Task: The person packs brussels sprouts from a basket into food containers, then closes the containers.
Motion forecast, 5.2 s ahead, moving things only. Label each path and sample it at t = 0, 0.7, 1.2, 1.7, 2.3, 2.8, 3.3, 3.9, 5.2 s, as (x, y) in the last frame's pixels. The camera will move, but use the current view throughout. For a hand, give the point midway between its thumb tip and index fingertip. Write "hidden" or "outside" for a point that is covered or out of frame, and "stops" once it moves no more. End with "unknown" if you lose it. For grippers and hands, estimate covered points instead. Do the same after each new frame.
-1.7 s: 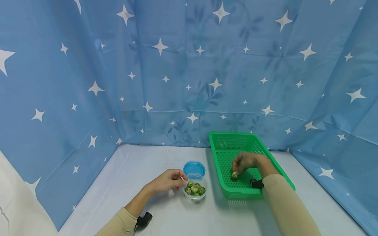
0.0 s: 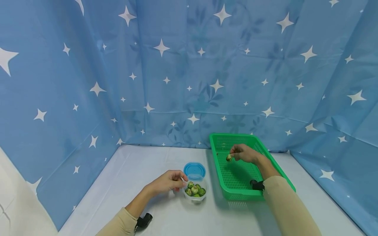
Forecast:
green brussels sprout: (229, 158) (225, 148) (219, 138) (216, 138) (212, 145) (209, 152) (207, 154) (201, 161) (198, 175)
right hand: (234, 156) (231, 146) (227, 138) (223, 138) (220, 145) (218, 152) (215, 154) (209, 161) (203, 174)

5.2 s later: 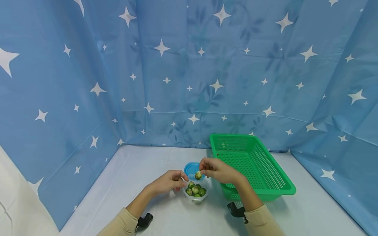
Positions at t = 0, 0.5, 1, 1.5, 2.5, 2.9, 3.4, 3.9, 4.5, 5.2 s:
green brussels sprout: (198, 175) (195, 181) (194, 187) (194, 190) stops
left hand: (190, 183) (190, 184) (190, 183) (190, 183) (190, 183) (190, 183) (190, 183) (187, 168) (187, 165) (191, 165)
right hand: (203, 173) (200, 178) (198, 185) (197, 189) (197, 192) (195, 186) (192, 159) (192, 160) (197, 162) (203, 163)

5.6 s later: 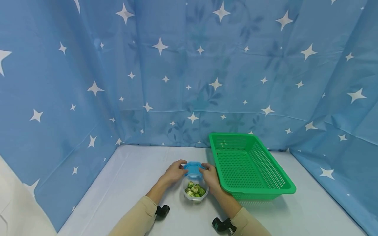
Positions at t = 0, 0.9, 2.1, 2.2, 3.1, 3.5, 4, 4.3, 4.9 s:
blue plastic container lid: (194, 170) (194, 162) (193, 168) (193, 170) (194, 179) (194, 184) stops
left hand: (190, 167) (190, 159) (189, 165) (189, 167) (189, 177) (189, 180) stops
right hand: (203, 166) (205, 163) (197, 165) (195, 167) (194, 174) (192, 177) (191, 179) (191, 180) (194, 177)

